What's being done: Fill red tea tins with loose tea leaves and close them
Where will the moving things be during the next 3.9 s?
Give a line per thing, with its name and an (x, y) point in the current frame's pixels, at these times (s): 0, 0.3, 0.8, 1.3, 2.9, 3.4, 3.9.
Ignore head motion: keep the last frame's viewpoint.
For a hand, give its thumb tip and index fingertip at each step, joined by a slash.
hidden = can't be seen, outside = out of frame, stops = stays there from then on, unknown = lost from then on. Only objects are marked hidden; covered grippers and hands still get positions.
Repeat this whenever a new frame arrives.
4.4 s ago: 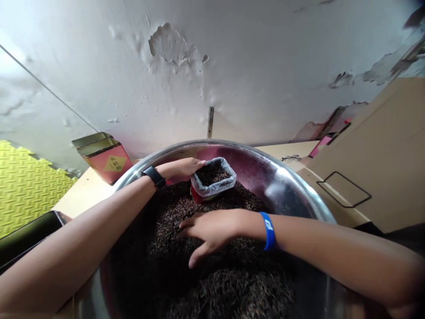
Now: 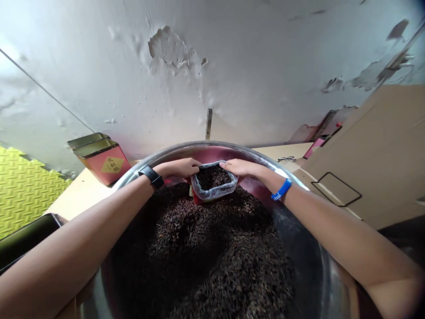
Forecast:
clear plastic liner bag: (214, 181) (216, 174) (215, 172) (214, 168) (221, 163) (213, 173) (214, 172)
left hand: (200, 173)/(202, 178) (205, 161)/(200, 168) (205, 159)/(200, 162) (197, 162)/(198, 162) (212, 155)/(215, 153) unknown

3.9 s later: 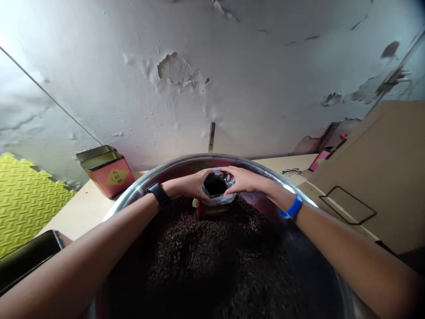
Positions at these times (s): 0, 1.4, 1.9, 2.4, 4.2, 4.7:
right hand: (225, 195)/(216, 172) (236, 180)/(236, 185) (230, 201)/(230, 200) (229, 173)/(226, 178) unknown

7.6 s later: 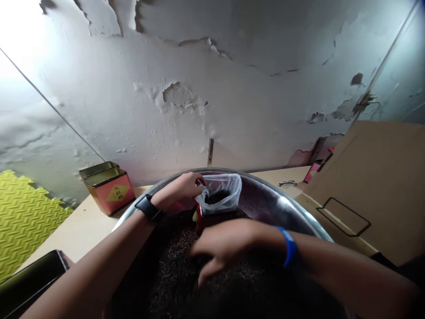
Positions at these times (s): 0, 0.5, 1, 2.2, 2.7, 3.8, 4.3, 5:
red tea tin: (216, 217) (216, 217) (216, 220) hidden (220, 220) (232, 235) (245, 233) (219, 220)
clear plastic liner bag: (220, 192) (216, 190) (217, 191) (217, 195) (223, 193) (231, 200) (239, 188) (228, 187)
left hand: (198, 192)/(206, 188) (196, 181)/(202, 176) (205, 214)/(219, 191) unknown
right hand: (206, 284)/(200, 277) (209, 174)/(208, 170) (233, 216)/(218, 186) (217, 199)/(216, 197) (226, 183)/(226, 187) (228, 190)/(224, 191) (232, 183)/(229, 182) (227, 182)/(217, 183)

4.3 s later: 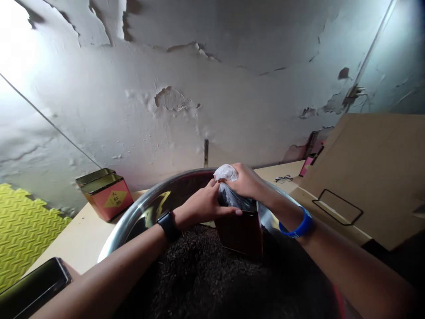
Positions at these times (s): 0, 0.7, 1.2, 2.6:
red tea tin: (239, 228) (217, 216) (220, 217) (214, 214)
clear plastic liner bag: (230, 185) (220, 185) (221, 193) (211, 192)
red tin lid with gold label: (209, 224) (209, 224) (209, 224) (193, 219)
left hand: (237, 214)/(228, 183) (217, 199)/(213, 183) (221, 207)/(217, 182) (199, 225)/(197, 223)
right hand: (223, 180)/(220, 180) (219, 180)/(209, 182) (223, 185)/(221, 187) (217, 189)/(225, 197)

